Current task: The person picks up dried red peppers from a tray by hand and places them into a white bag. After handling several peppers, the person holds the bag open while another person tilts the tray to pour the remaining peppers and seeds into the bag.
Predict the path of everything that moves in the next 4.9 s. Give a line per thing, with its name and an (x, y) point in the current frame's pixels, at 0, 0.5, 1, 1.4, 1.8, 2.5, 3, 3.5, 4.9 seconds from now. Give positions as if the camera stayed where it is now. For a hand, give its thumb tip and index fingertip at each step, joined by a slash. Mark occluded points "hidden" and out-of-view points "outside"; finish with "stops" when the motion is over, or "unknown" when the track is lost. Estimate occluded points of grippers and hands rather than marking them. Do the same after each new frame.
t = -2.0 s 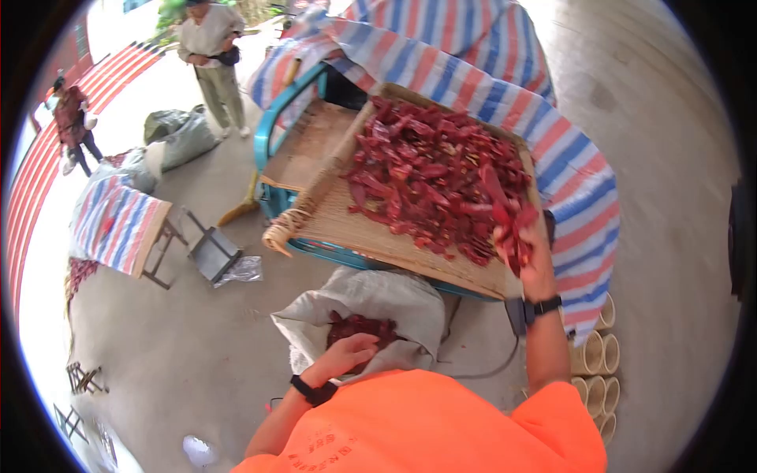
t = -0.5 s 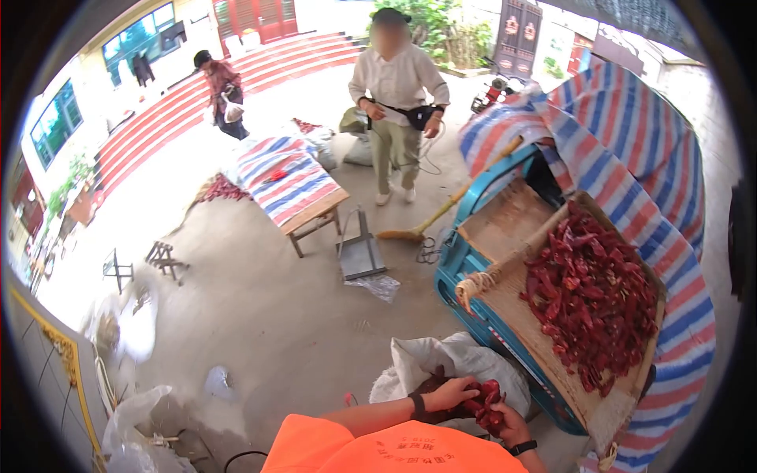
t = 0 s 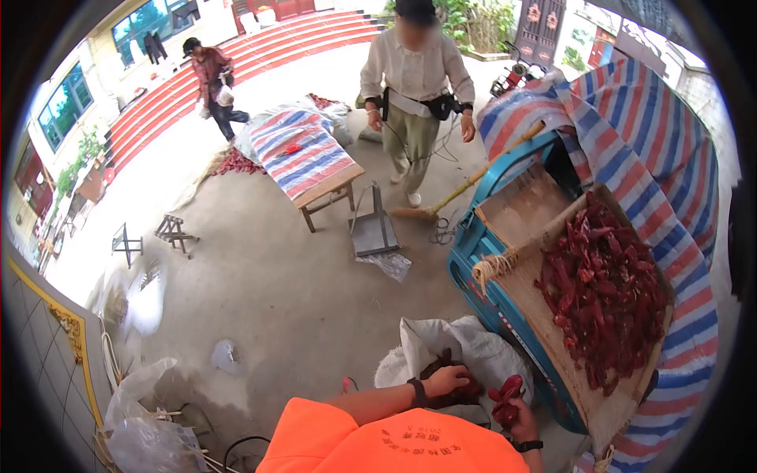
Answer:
handful of dried red peppers: (507, 401) (518, 401) (511, 397) (507, 397) (492, 397) (492, 401) (495, 399) (513, 401) (469, 394)
left hand: (468, 381)/(468, 375) (471, 366)/(479, 364) (454, 391)/(461, 381) (452, 394)/(461, 381) (485, 381)/(489, 375) (478, 394)/(479, 392) (473, 393)/(472, 392) (443, 378)/(444, 369) (436, 414)/(449, 406)
right hand: (510, 400)/(504, 390) (524, 402)/(520, 388) (515, 398)/(509, 388) (511, 397)/(505, 388) (492, 398)/(485, 388) (496, 398)/(490, 388) (498, 398)/(491, 387) (515, 394)/(513, 389) (468, 389)/(465, 387)

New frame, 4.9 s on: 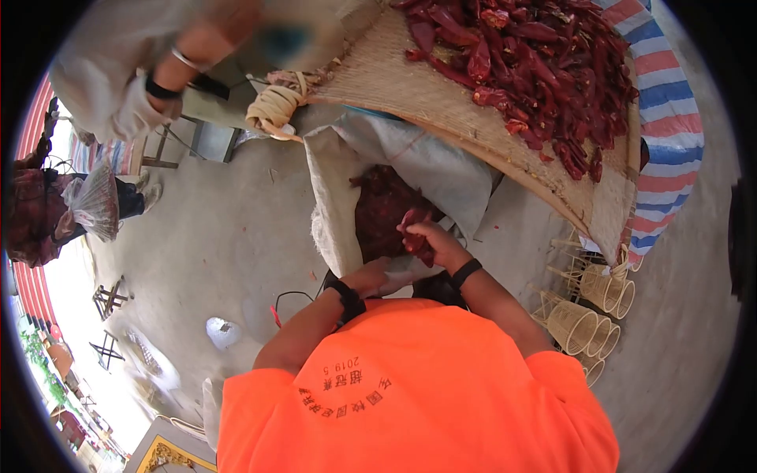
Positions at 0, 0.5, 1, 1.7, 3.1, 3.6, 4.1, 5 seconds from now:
white woven sack: (393, 203) (414, 215) (404, 225) (417, 228) (426, 237) (432, 233) (442, 236) (429, 227)
handful of dried red peppers: (415, 234) (450, 241) (421, 256) (429, 281) hidden hidden hidden hidden
left hand: (393, 282)/(402, 258) (405, 316)/(411, 312) (397, 337)/(405, 330) (432, 298)/(423, 289) (422, 312)/(415, 302) (422, 329)/(412, 318) (438, 333)/(427, 320) (416, 317)/(412, 311)
right hand: (409, 230)/(405, 227) (443, 239)/(439, 230) (424, 264)/(420, 250) (415, 277)/(415, 276) (446, 265)/(440, 257) (446, 290)/(438, 271) (550, 104)/(572, 38) (557, 54)/(562, 41)

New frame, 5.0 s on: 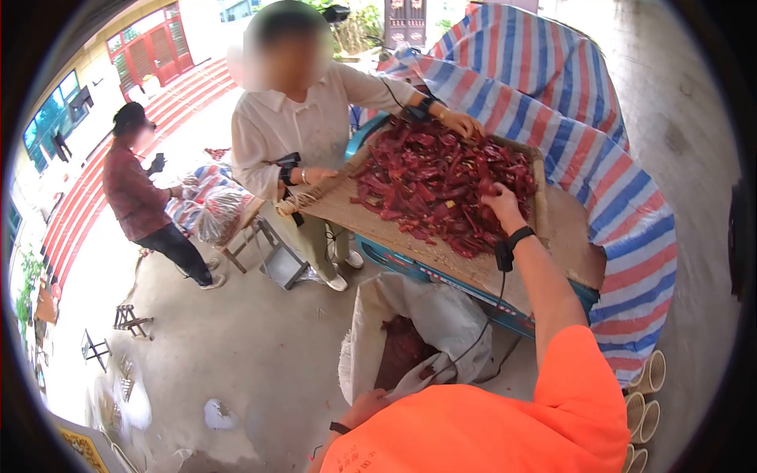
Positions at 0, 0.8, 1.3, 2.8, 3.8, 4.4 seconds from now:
handful of dried red peppers: (487, 197) (512, 224) (424, 340) hidden hidden hidden
dried red pepper: (427, 371) (427, 371) (427, 371) (426, 348) hidden hidden
left hand: (387, 401)/(386, 400) (394, 401)/(389, 402) (391, 401)/(389, 399) (382, 404)/(383, 407) (345, 395)/(334, 393) (328, 394)/(329, 400)
right hand: (481, 199)/(486, 189) (506, 216)/(505, 207) (418, 343)/(412, 335) (431, 353)/(434, 349) (462, 338)/(463, 343) (458, 326)/(457, 328)

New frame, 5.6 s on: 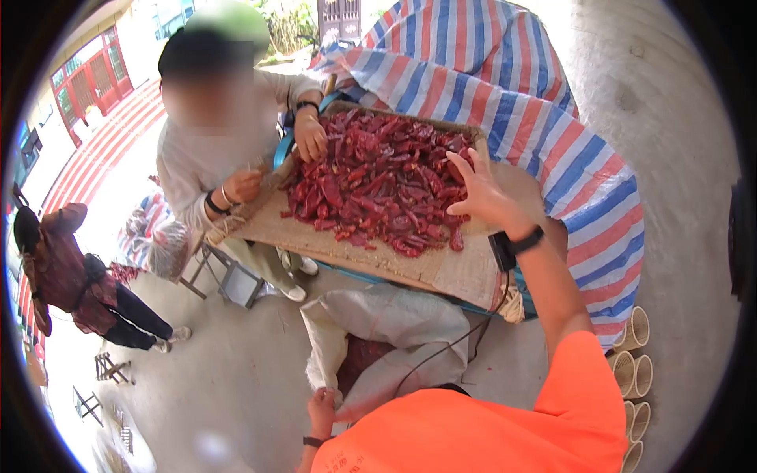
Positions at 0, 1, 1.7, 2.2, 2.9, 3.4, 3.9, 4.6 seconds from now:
white woven sack: (384, 352) (388, 340) (372, 362) (367, 367) (363, 366) (373, 379) (374, 366) (363, 357)
left hand: (330, 390)/(333, 393) (337, 388)/(340, 392) (315, 416)/(308, 415) (300, 422)/(300, 427) (299, 420)/(306, 413) (291, 421)/(294, 413) (301, 381)/(312, 376) (318, 408)/(322, 403)
right hand: (453, 211)/(452, 155) (449, 192)/(440, 170) (425, 390)/(434, 377) (447, 356)/(441, 355) (438, 362)/(429, 365) (476, 346)/(462, 347) (477, 342)/(487, 337) (394, 296)/(399, 281)

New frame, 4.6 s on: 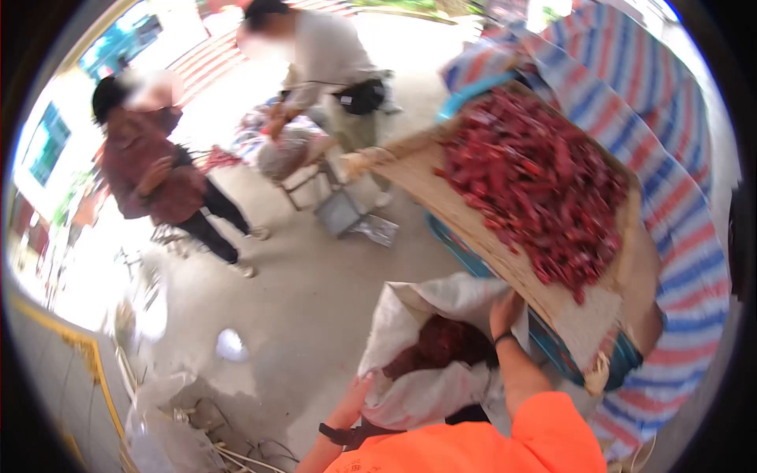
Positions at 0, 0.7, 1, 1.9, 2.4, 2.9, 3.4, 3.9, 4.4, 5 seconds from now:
white woven sack: (438, 349) (456, 347) (454, 347) (449, 359) (435, 351) (436, 354) (441, 354) (446, 351) (434, 345) (423, 350)
handful of dried red peppers: hidden hidden hidden (625, 241) (628, 225) (553, 296) (422, 344) hidden hidden hidden
left hand: (368, 377)/(373, 373) (388, 357)/(395, 352) (384, 354)/(391, 349) (383, 366)/(390, 359) (383, 366)/(388, 360) (377, 359)/(384, 352) (374, 359)/(382, 349) (381, 357)/(384, 345) (388, 359)/(387, 348) (373, 365)/(373, 354)
right hand: (495, 302)/(507, 290) (580, 267)/(597, 210) (557, 282)/(570, 226) (637, 242)/(639, 227) (642, 234)/(637, 227) (571, 318)/(554, 292) (436, 347)/(433, 338) (505, 270)/(520, 218) (475, 193)/(493, 139) (515, 189)/(518, 163)

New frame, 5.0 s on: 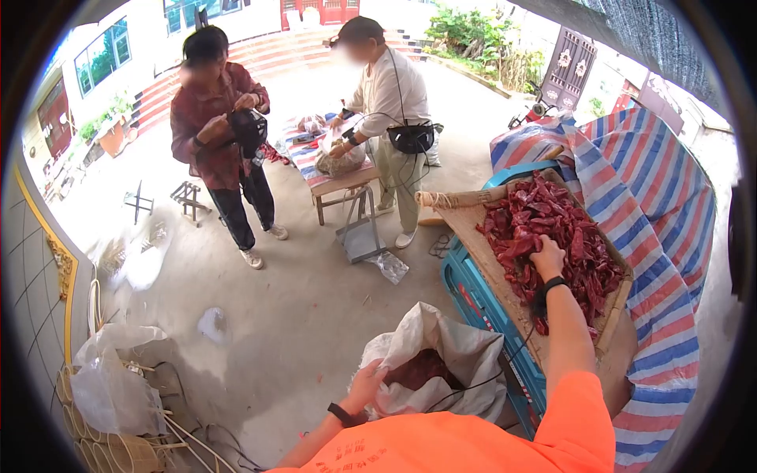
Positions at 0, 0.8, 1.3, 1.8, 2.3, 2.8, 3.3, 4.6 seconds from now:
white woven sack: (432, 367) (435, 373) (437, 374) (439, 386) (447, 381) (445, 380) (452, 382) (459, 383)
handful of dried red peppers: (524, 248) (596, 285) (435, 363) hidden hidden hidden hidden hidden
left hand: (386, 370)/(385, 361) (384, 366)/(381, 358) (381, 362)/(386, 354) (394, 375)/(398, 367) (409, 378)/(412, 371) (393, 374)/(392, 373) (397, 369)/(400, 364) (399, 307)/(411, 313)
right hand: (534, 257)/(541, 237) (608, 300)/(611, 289) (439, 361)/(436, 357) (468, 450)/(472, 447) (479, 408)/(482, 409) (454, 422)/(462, 423) (493, 440)/(502, 448) (562, 409)/(558, 404)

